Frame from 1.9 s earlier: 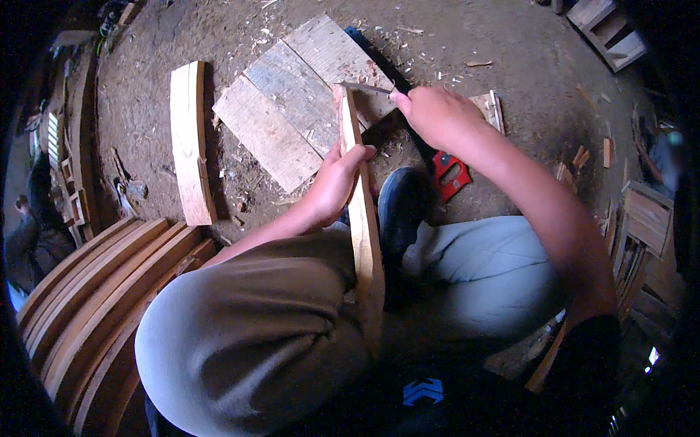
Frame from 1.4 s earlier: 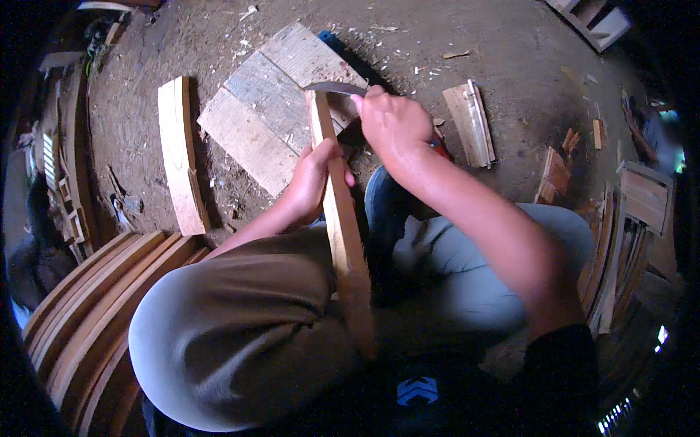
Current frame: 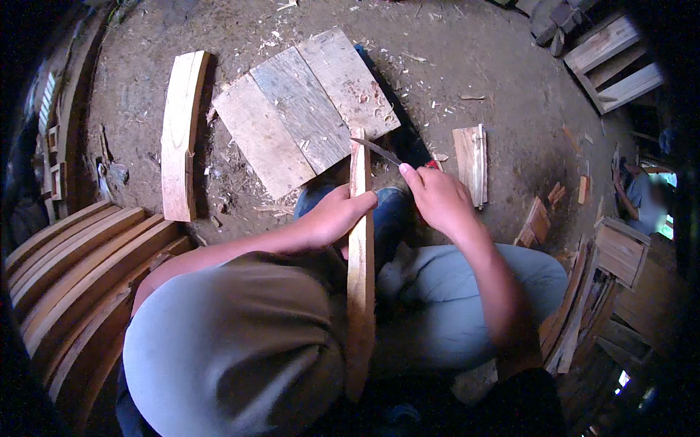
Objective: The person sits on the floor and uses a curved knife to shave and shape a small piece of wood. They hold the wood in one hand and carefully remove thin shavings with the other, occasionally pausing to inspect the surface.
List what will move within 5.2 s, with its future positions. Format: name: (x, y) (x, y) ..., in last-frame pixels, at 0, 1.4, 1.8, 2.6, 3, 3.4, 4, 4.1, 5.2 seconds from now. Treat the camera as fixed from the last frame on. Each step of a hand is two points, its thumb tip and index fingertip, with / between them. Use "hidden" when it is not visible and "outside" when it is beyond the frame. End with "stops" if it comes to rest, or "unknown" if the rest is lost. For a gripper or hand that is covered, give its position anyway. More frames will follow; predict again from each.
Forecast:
curved knife: (395, 160) (401, 162) (410, 161) (390, 132) (402, 158) (390, 159) (404, 149) (398, 159) (407, 157)
left hand: (374, 197)/(371, 207) (384, 197)/(383, 195) (392, 191)/(385, 196) (380, 188)/(372, 192) (383, 190)/(379, 193) (379, 190)/(374, 197) (377, 188)/(372, 190) (376, 187)/(371, 190) (390, 188)/(386, 194)
right hand: (409, 165)/(424, 188) (414, 168)/(429, 192) (422, 166)/(438, 192) (396, 140)/(417, 163) (417, 159)/(438, 188) (407, 165)/(427, 190) (416, 153)/(432, 183) (413, 163)/(429, 188) (421, 162)/(438, 186)

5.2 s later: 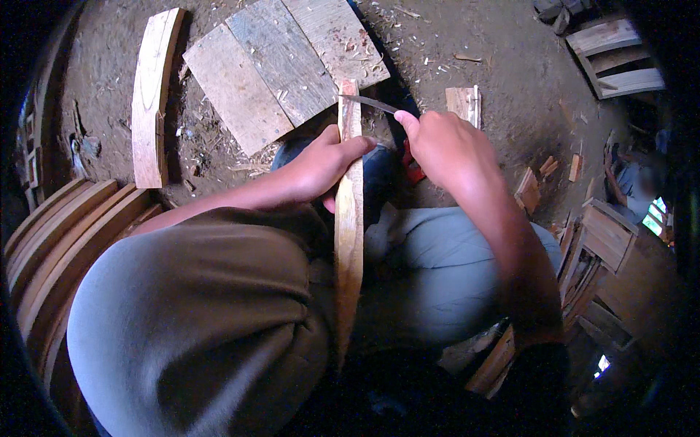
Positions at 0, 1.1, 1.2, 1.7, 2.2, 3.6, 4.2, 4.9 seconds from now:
curved tapered wood strip: (349, 210) (347, 212) (347, 213) (336, 216) (338, 211) (190, 49) (207, 59) (218, 71)
curved knife: (389, 109) (385, 106) (385, 107) (363, 95) (387, 109) (385, 126) (371, 123) (372, 121)
left hand: (370, 141)/(366, 149) (367, 138)/(358, 148) (369, 138)/(360, 147) (353, 130)/(355, 145) (360, 132)/(357, 145) (132, 14)/(88, 44) (132, 55)/(152, 42) (147, 64)/(156, 61)
right hand: (405, 115)/(425, 142) (401, 111)/(428, 132) (400, 111)/(426, 135) (374, 104)/(393, 126) (404, 112)/(420, 136) (378, 137)/(385, 151) (373, 147)/(376, 141) (380, 139)/(385, 126)

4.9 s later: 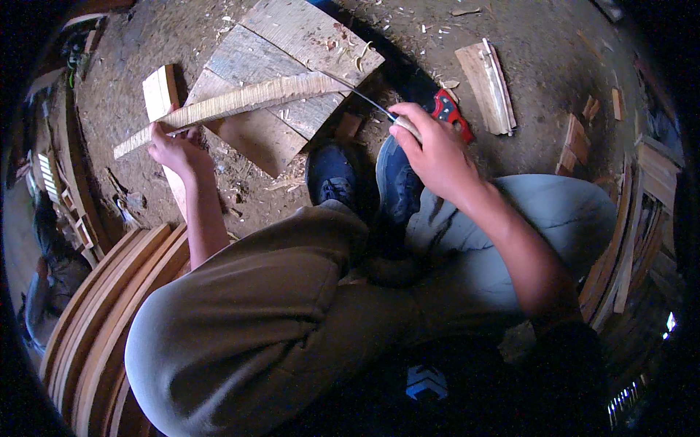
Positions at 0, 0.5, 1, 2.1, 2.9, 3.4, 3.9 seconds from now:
curved tapered wood strip: (224, 105) (238, 99) (239, 99) (239, 103) (241, 120) (234, 133) (261, 135)
curved knife: (383, 110) (388, 102) (404, 88) (399, 101) (384, 95) (378, 91) (379, 86)
left hand: (155, 124)/(163, 116) (168, 120)/(176, 110) (171, 114)/(173, 118) (170, 123)/(175, 124) (173, 164)/(183, 162) (150, 165)/(139, 162) (244, 185)/(238, 162)
right hand: (396, 127)/(399, 111) (404, 120)/(407, 100) (417, 106)/(423, 92) (413, 112)/(420, 108) (394, 118)/(403, 104) (391, 114)/(400, 100) (393, 107)/(403, 102)

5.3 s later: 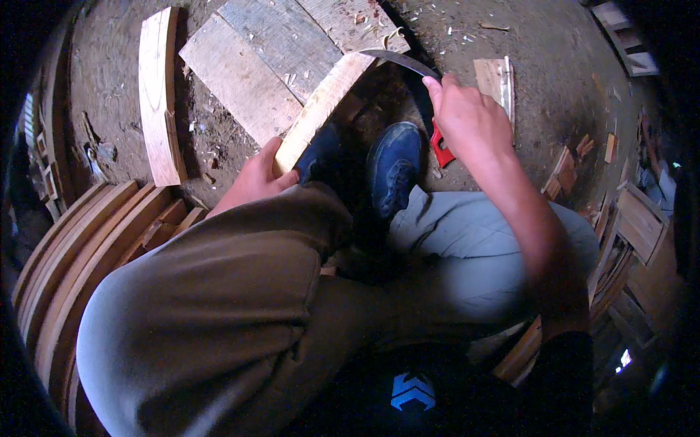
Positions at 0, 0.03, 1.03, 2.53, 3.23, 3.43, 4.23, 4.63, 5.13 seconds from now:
curved tapered wood strip: (305, 127) (305, 127) (301, 125) (306, 104) (306, 114) (305, 117) (311, 118) (308, 124) (306, 124)
curved knife: (423, 71) (423, 71) (419, 68) (399, 50) (390, 62) (386, 64) (401, 62) stops
left hand: (296, 173)/(288, 155) (296, 173)/(288, 154) (294, 171)/(287, 143) (305, 128)/(307, 112) (316, 144)/(306, 153) (318, 148)/(308, 156) (313, 156)/(311, 151) stops
right hand: (431, 81)/(453, 94) (432, 81)/(454, 93) (422, 78)/(442, 91) (408, 63)/(416, 84) (397, 73)/(413, 91) (393, 72)/(414, 89) (405, 75)/(428, 86) stops

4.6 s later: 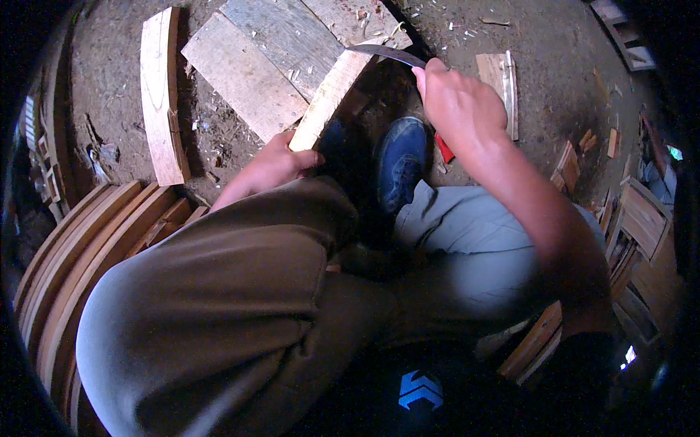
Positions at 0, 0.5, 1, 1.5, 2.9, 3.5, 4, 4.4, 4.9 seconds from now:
curved knife: (412, 60) (408, 61) (421, 59) (426, 64) (425, 55) (405, 73) (420, 65) (418, 74) (412, 83)
left hand: (318, 157)/(315, 150) (320, 155)/(318, 146) (320, 155)/(316, 148) (323, 152)/(322, 143) (317, 155)/(319, 145) (322, 153)/(315, 137) (314, 152)/(308, 130) (310, 162)/(298, 129) (310, 165)/(304, 126)
right hand: (417, 74)/(441, 86) (414, 71)/(436, 83) (427, 71)/(449, 80) (420, 76)/(442, 88) (432, 66)/(453, 76) (421, 85)/(429, 107) (429, 77)/(436, 99) (431, 84)/(441, 105) (419, 97)/(439, 113)

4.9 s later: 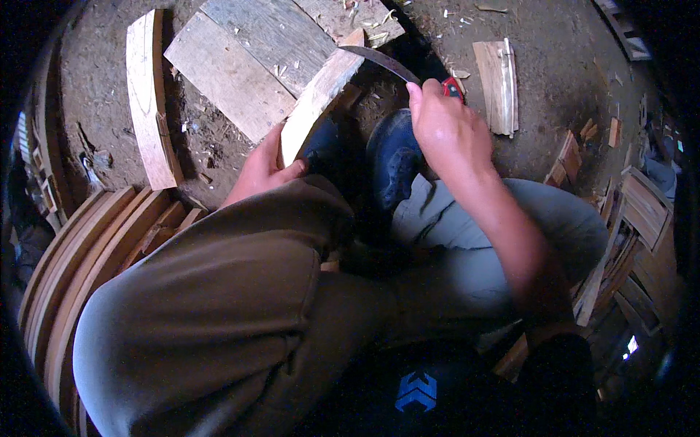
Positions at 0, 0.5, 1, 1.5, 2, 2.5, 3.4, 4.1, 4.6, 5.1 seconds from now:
curved knife: (405, 73) (397, 71) (396, 51) (403, 63) (403, 62) (403, 67) (396, 65) (424, 70) (422, 68) (410, 68)
right hand: (413, 89)/(434, 104) (403, 85)/(425, 103) (397, 65)/(420, 80) (405, 77)/(427, 93) (407, 76)/(428, 93) (403, 82)/(425, 98) (395, 79)/(416, 94) (429, 82)/(450, 95) (419, 82)/(439, 97) (417, 82)/(439, 96)

